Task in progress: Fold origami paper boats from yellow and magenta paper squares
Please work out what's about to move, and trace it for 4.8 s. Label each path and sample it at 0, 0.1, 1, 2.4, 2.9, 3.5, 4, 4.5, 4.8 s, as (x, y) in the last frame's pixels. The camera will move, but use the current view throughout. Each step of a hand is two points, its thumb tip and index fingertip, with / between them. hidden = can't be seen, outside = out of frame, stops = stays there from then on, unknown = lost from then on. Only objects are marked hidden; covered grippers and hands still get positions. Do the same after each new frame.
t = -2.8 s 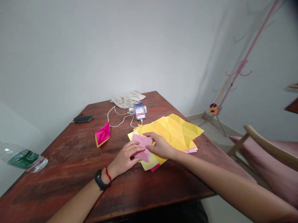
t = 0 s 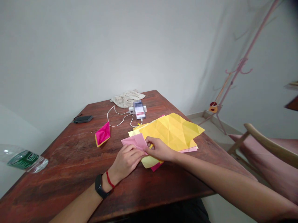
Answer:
light pink folded origami paper: (136, 143) (135, 143) (130, 142) (137, 130) (135, 135) (136, 133) (135, 140) (136, 143) (136, 143)
left hand: (142, 157)/(145, 156) (142, 156)/(144, 156) (136, 150)/(138, 150) (139, 159)/(142, 158) (139, 158)/(143, 157) (136, 150)/(139, 148) (135, 146)/(136, 144) stops
right hand: (146, 150)/(146, 149) (146, 150)/(146, 149) (142, 154)/(142, 148) (151, 130)/(149, 132) (149, 135)/(145, 134) (147, 137)/(149, 134) (145, 142)/(144, 140) (143, 147)/(142, 141) (143, 148)/(141, 141)

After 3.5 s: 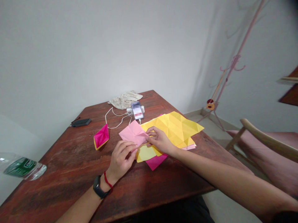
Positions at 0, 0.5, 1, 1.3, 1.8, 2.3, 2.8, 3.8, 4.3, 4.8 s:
light pink folded origami paper: (134, 134) (134, 141) (134, 144) (135, 144) (136, 146) (135, 151) (135, 148) (132, 154) (129, 153) (132, 150)
left hand: (135, 151)/(137, 149) (134, 147)/(134, 145) (135, 148)/(135, 144) (135, 148)/(136, 145) (135, 150)/(138, 147) (136, 149)/(138, 148) (136, 151)/(139, 151) (137, 155)/(142, 156) (141, 161)/(147, 163) (142, 162)/(146, 164)
right hand: (145, 137)/(147, 134) (143, 143)/(143, 140) (142, 147)/(141, 142) (142, 148)/(140, 142) (140, 149)/(141, 146) (141, 150)/(140, 148) (142, 148)/(140, 149) (141, 147)/(142, 150) (141, 153)/(144, 147) (142, 157)/(145, 150)

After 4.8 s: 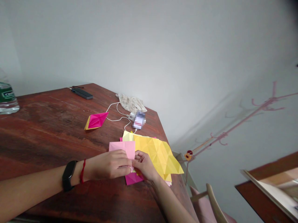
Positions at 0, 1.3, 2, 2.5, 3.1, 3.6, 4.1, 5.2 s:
light pink folded origami paper: (123, 152) (131, 150) (131, 151) (131, 148) (129, 148) (132, 142) (131, 141) (133, 146)
left hand: (129, 170)/(130, 174) (125, 160)/(127, 163) (126, 162)/(127, 166) (128, 159)/(129, 159) (127, 154)/(128, 154) (126, 152)/(131, 143) (126, 150)/(128, 143) (126, 158)/(129, 148)
right hand: (129, 164)/(132, 160) (129, 157)/(129, 163) (129, 160)/(128, 158) (127, 159)/(126, 157) (132, 154)/(127, 156) (135, 152)/(130, 152) (139, 149)/(135, 145) (137, 153)/(140, 145)

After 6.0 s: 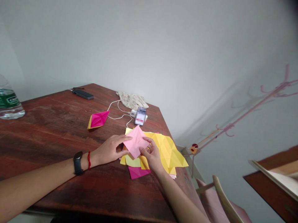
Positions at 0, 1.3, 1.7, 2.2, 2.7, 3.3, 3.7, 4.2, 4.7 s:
light pink folded origami paper: (136, 142) (131, 142) (132, 143) (133, 146) (134, 146) (133, 147) (135, 150) (132, 154) (131, 150)
left hand: (129, 152)/(132, 140) (125, 138)/(128, 134) (126, 139)/(125, 140) (127, 147)/(131, 141) (128, 147)/(130, 140) (127, 143)/(126, 147) (129, 147)/(124, 154) (130, 153)/(127, 156) (130, 147)/(128, 152)
right hand: (140, 148)/(144, 140) (141, 146)/(140, 146) (143, 145)/(144, 146) (144, 144)/(146, 145) (142, 145)/(143, 142) (143, 145)/(143, 148) (149, 143)/(145, 147) (138, 151)/(136, 152) (134, 152)/(131, 154)

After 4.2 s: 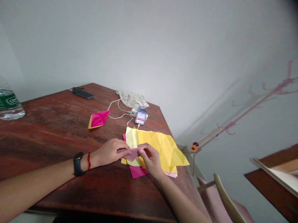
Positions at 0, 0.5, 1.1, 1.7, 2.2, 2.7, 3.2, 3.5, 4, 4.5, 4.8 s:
light pink folded origami paper: (133, 153) (132, 149) (135, 154) (131, 153) (131, 153) (133, 147) (137, 149) (137, 152) (135, 159) (139, 162) (137, 159)
left hand: (131, 152)/(128, 156) (130, 147)/(129, 151) (132, 157)/(132, 155) (132, 164)/(137, 149) (131, 163)/(138, 143) (127, 151)/(135, 139) (129, 153)/(137, 143) (128, 155)/(137, 148) (132, 155)/(129, 160) (133, 164)/(132, 166) (133, 154)/(126, 151)
right hand: (139, 150)/(137, 151) (135, 152)/(132, 153) (140, 146)/(142, 148) (130, 166)/(135, 153) (129, 169)/(134, 152) (136, 157)/(136, 142) (143, 147)/(138, 141) (143, 148)/(138, 144) (136, 155)/(135, 147) (135, 160)/(133, 154) (135, 157)/(135, 150)

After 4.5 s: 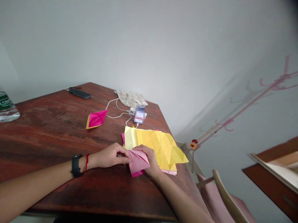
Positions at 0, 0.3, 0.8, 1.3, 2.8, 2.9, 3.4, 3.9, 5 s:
light pink folded origami paper: (138, 161) (136, 158) (132, 159) (134, 166) (133, 156) (134, 158) (134, 158) (133, 158) (131, 153)
left hand: (132, 163)/(131, 165) (132, 153)/(125, 151) (132, 152)/(132, 154) (133, 157)/(130, 157) (131, 150)/(129, 151) (133, 151)/(130, 152) (132, 151)/(130, 152) (133, 151)/(130, 152) (130, 147)/(122, 156)
right hand: (134, 159)/(133, 153) (134, 156)/(134, 149) (137, 152)/(135, 149) (136, 152)/(136, 148) (134, 153)/(136, 146) (133, 155)/(135, 147) (133, 155)/(136, 147) (133, 155)/(135, 148) (137, 148)/(136, 156)

